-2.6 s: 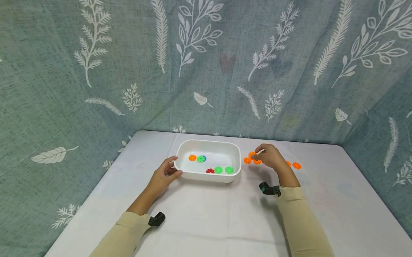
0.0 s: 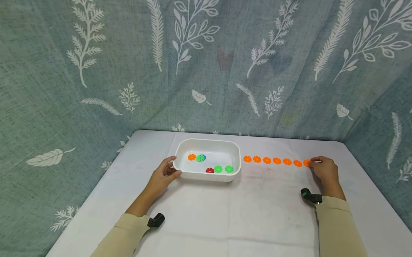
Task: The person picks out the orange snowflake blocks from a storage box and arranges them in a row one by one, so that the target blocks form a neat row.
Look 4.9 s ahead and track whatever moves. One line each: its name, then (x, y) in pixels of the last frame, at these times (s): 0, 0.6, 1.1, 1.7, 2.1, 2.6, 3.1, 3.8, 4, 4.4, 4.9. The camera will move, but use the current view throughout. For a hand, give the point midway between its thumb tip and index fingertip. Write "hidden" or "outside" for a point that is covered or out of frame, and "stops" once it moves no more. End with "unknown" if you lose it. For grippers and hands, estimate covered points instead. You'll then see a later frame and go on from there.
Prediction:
right hand: (303, 162) (303, 161) (285, 149) (251, 143) (232, 140) (212, 145) (197, 150) (182, 154) (183, 156) (185, 159) (185, 160)

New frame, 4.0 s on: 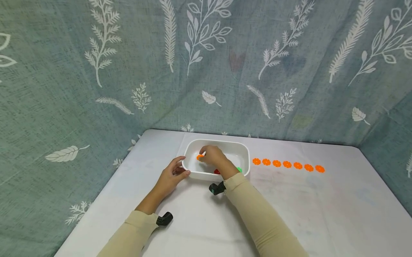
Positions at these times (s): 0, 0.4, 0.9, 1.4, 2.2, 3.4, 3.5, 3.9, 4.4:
orange snowflake block: (200, 157) (200, 158) (197, 161) (197, 163) (204, 160) (252, 151) (256, 153) (276, 156) (300, 156)
right hand: (192, 156) (194, 160) (194, 160) (192, 162) (198, 159) (245, 150) (249, 152) (269, 155) (292, 154)

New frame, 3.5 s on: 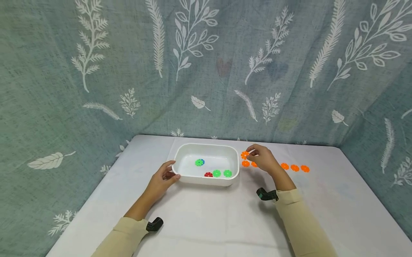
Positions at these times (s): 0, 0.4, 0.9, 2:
orange snowflake block: (245, 155) (263, 157) (286, 157) (312, 165)
right hand: (238, 154) (257, 157) (279, 155) (307, 164)

